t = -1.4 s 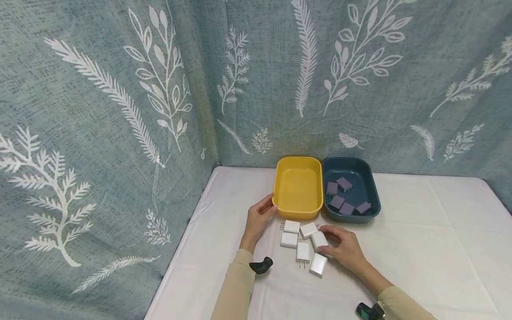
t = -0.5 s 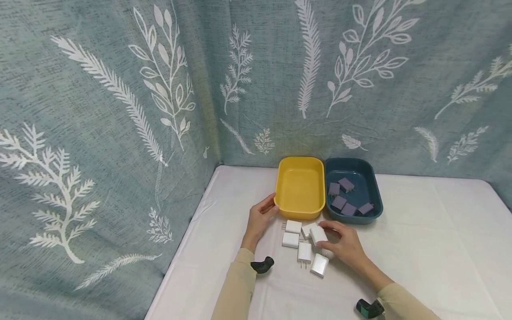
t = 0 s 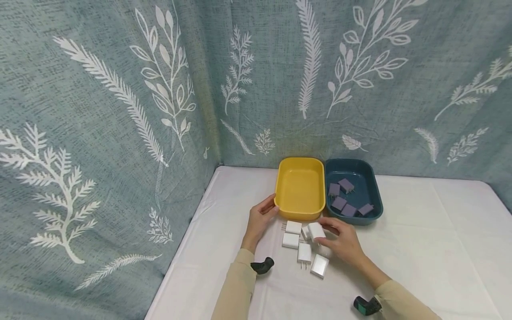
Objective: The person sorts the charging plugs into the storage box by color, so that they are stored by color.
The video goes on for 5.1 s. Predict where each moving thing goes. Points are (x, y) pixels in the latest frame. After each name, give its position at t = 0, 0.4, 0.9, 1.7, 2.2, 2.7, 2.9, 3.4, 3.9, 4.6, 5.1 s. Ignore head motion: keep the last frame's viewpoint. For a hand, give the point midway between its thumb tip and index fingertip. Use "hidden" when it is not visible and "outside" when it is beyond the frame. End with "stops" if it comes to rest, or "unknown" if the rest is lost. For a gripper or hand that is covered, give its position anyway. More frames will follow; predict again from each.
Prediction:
white charging plug: (316, 232) (316, 226) (313, 224) (312, 216) (310, 211) (311, 205) (312, 204) (311, 200) (310, 194) stops
right hand: (304, 227) (304, 222) (302, 220) (300, 212) (299, 207) (300, 202) (300, 200) (298, 197) (298, 192) (298, 189) (301, 187)

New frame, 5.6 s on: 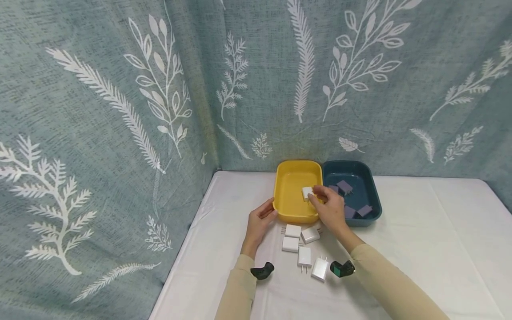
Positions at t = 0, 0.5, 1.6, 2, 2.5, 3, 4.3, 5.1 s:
right hand: (299, 191) (298, 194) (298, 204) (299, 208) (299, 212) (300, 217) (299, 229) (300, 230)

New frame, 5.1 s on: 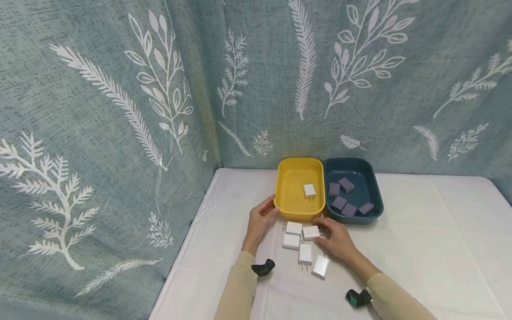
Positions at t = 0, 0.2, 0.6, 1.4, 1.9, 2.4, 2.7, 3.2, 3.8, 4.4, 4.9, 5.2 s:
white charging plug: (311, 233) (311, 233) (311, 232) (311, 233) (311, 231) (312, 231) (311, 232) (311, 231) (309, 228) (308, 223) (307, 216) (308, 214)
right hand: (301, 228) (301, 228) (302, 229) (302, 228) (303, 227) (303, 227) (303, 227) (302, 227) (300, 225) (301, 220) (300, 214) (301, 211)

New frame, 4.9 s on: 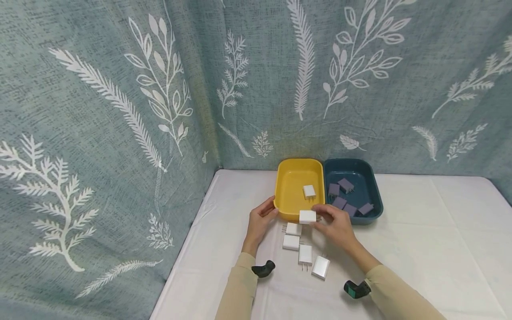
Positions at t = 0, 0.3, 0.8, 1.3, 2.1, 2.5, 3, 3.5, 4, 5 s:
white charging plug: (307, 217) (308, 214) (309, 211) (309, 208) (310, 204) (314, 208) (303, 198) stops
right hand: (300, 214) (301, 212) (301, 209) (302, 206) (302, 202) (304, 199) (307, 201) (306, 203) (306, 207) (299, 220)

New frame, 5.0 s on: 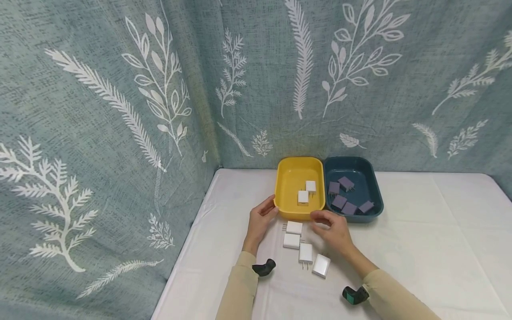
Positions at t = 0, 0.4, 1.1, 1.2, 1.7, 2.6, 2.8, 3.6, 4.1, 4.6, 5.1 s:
right hand: (299, 219) (296, 227) (297, 234) (297, 234) (297, 239) (294, 246) stops

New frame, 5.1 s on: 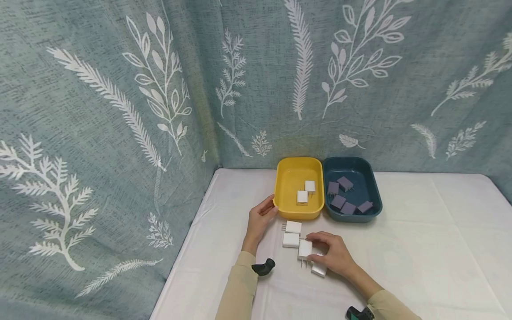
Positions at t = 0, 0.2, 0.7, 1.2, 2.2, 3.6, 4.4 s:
white charging plug: (305, 250) (305, 249) (305, 243) (306, 236) (308, 223) (312, 209) (315, 200)
right hand: (294, 245) (294, 244) (295, 239) (296, 233) (298, 220) (302, 207) (305, 198)

